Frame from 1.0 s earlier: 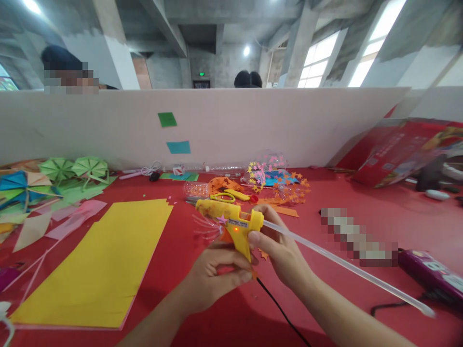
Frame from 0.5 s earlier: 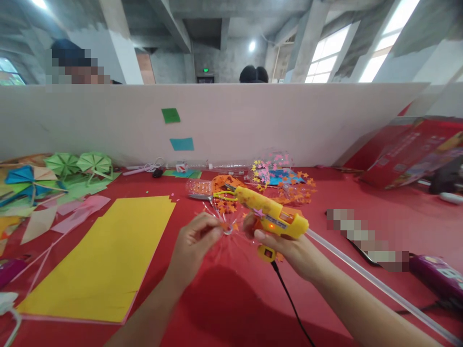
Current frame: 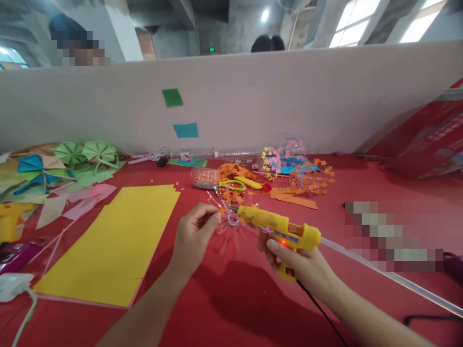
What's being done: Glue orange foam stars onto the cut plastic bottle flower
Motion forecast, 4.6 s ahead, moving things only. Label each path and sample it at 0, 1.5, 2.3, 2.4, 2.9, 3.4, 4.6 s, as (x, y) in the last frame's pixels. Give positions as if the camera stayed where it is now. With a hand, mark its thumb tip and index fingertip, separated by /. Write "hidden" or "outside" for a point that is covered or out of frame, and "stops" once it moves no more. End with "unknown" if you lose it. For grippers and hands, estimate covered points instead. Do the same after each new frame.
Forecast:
yellow hot glue gun: (282, 234) (275, 236) (276, 238) (269, 251) (236, 282) (243, 279) (243, 279)
orange foam star: (222, 212) (223, 217) (215, 206) (207, 200) (222, 211) (234, 226) (241, 218)
left hand: (220, 214)/(220, 219) (221, 216)/(221, 223) (211, 211)/(213, 216) (203, 205)/(205, 210) (219, 212)/(219, 221) (232, 229)/(229, 237) (229, 221)/(232, 211)
right hand: (262, 240)/(263, 247) (256, 242)/(268, 257) (259, 249)/(255, 245) (255, 270)/(253, 263) (265, 293)/(242, 278) (250, 229)/(242, 227) (249, 216)/(246, 222)

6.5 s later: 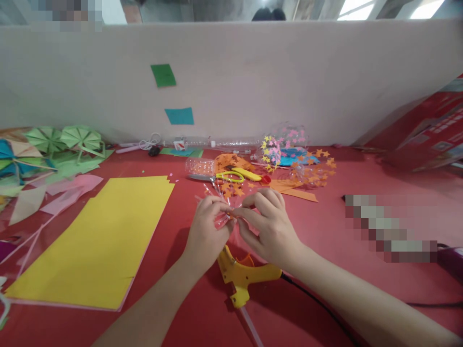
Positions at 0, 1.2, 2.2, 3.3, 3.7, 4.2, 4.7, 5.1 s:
clear cut plastic bottle flower: (229, 212) (231, 213) (232, 211) (235, 210) (236, 210) (235, 203) (236, 203) (239, 204)
left hand: (228, 218)/(233, 214) (225, 214)/(227, 214) (208, 195)/(200, 191) (207, 200)/(199, 194) (207, 179)/(207, 187) (223, 168)/(219, 172) (209, 173)/(201, 169) (216, 203)/(210, 197)
right hand: (241, 218)/(230, 215) (267, 194)/(252, 191) (278, 204)/(265, 192) (270, 200)/(261, 195) (262, 219)/(253, 219) (256, 231)/(248, 233) (270, 209)/(259, 198) (266, 213)/(255, 209)

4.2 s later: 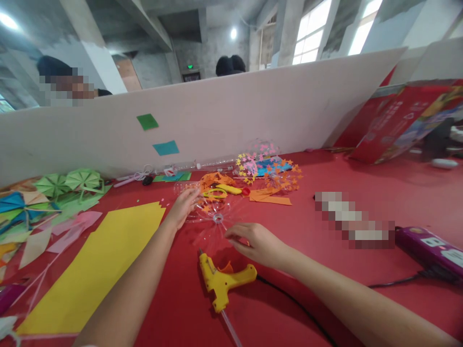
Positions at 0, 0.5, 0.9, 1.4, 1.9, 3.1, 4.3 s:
yellow hot glue gun: (221, 281) (221, 281) (221, 281) (221, 281) (221, 281) (221, 281) (226, 237)
orange foam star: hidden hidden hidden hidden hidden (237, 242) (175, 215)
left hand: (201, 190)/(200, 193) (190, 196)/(184, 192) (198, 221)/(195, 216) (197, 224)/(195, 218) (181, 218)/(177, 227) (236, 245)/(237, 252) (173, 214)/(173, 218)
right hand: (232, 240)/(226, 243) (246, 219)/(236, 211) (241, 223)/(233, 221) (240, 228)/(231, 226) (260, 195)/(267, 200) (237, 237)/(243, 241) (233, 258)/(224, 245)

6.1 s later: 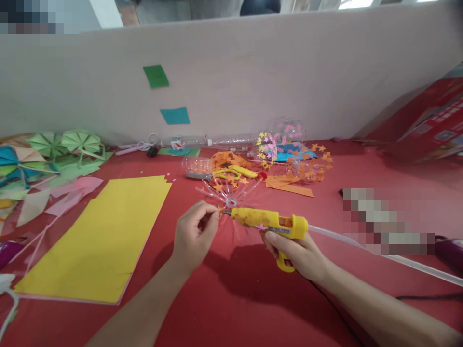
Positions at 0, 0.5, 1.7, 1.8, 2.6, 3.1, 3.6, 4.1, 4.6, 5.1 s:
yellow hot glue gun: (273, 227) (274, 226) (233, 267) (234, 268) (239, 269) stops
orange foam star: (221, 210) (221, 210) (223, 209) (227, 213) (233, 232) (240, 205) (235, 205) stops
left hand: (217, 213)/(219, 222) (217, 213)/(218, 222) (219, 208)/(220, 219) (224, 211)/(223, 222) (232, 231)/(229, 241) (227, 205)/(228, 196) (226, 206)/(231, 202) (229, 207)/(233, 204) stops
right hand: (263, 232)/(272, 248) (263, 231)/(274, 247) (260, 271)/(234, 254) (256, 261)/(238, 250) (239, 227)/(239, 235) (246, 204)/(243, 208) (241, 206)/(239, 213) (241, 205)/(240, 210) stops

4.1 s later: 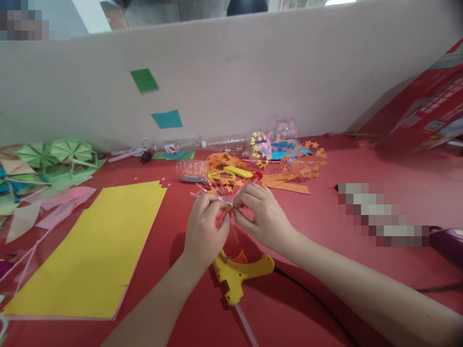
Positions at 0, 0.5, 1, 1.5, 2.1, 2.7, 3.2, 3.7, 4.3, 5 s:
yellow hot glue gun: (237, 273) (237, 273) (237, 273) (237, 273) (237, 273) (237, 273) (237, 273) (237, 273) (237, 273) (227, 273)
orange foam star: (229, 208) (229, 212) (228, 210) (222, 206) stops
orange foam star: hidden hidden hidden hidden hidden hidden (265, 218) (252, 238) (245, 240) (206, 209)
left hand: (225, 210)/(229, 207) (223, 212)/(230, 209) (223, 213)/(231, 208) (221, 210)/(224, 205) (208, 208)/(216, 197) (202, 216)/(210, 214) (209, 220)/(218, 220) (239, 243)/(245, 245) (241, 243)/(242, 248) (203, 213)/(203, 220)
right hand: (237, 207)/(236, 213) (235, 209)/(235, 214) (234, 207)/(235, 211) (247, 197)/(244, 202) (278, 207)/(275, 213) (267, 222)/(267, 226) (268, 216)/(269, 221) (259, 238)/(256, 245) (250, 239)/(246, 244) (254, 277)/(237, 263)

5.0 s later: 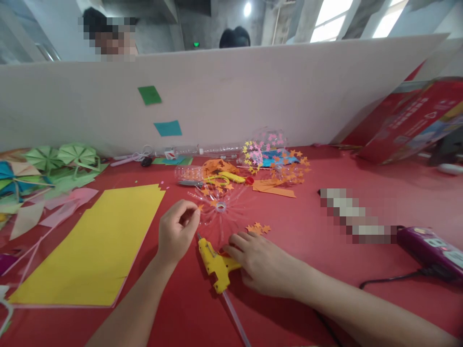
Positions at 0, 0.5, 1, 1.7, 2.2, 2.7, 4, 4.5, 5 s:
yellow hot glue gun: (218, 265) (226, 255) (250, 227) (248, 226) (248, 225) (249, 225) (220, 256) stops
orange foam star: (200, 207) (189, 200) (206, 209) (210, 212) (210, 211) (210, 211) (216, 218) (231, 240) (231, 234)
left hand: (198, 211)/(197, 217) (188, 204)/(187, 208) (202, 211)/(202, 216) (205, 213)/(206, 218) (205, 214)/(205, 219) (205, 213)/(205, 219) (213, 219)/(213, 223) (227, 241)/(227, 243) (229, 234)/(228, 240)
right hand: (242, 270)/(228, 258) (236, 263)/(230, 254) (242, 234)/(238, 234) (242, 231)/(241, 239) (240, 231)/(236, 234) (240, 231)/(236, 235) (234, 246)/(226, 241) (237, 238)/(231, 239) (237, 229)/(238, 235)

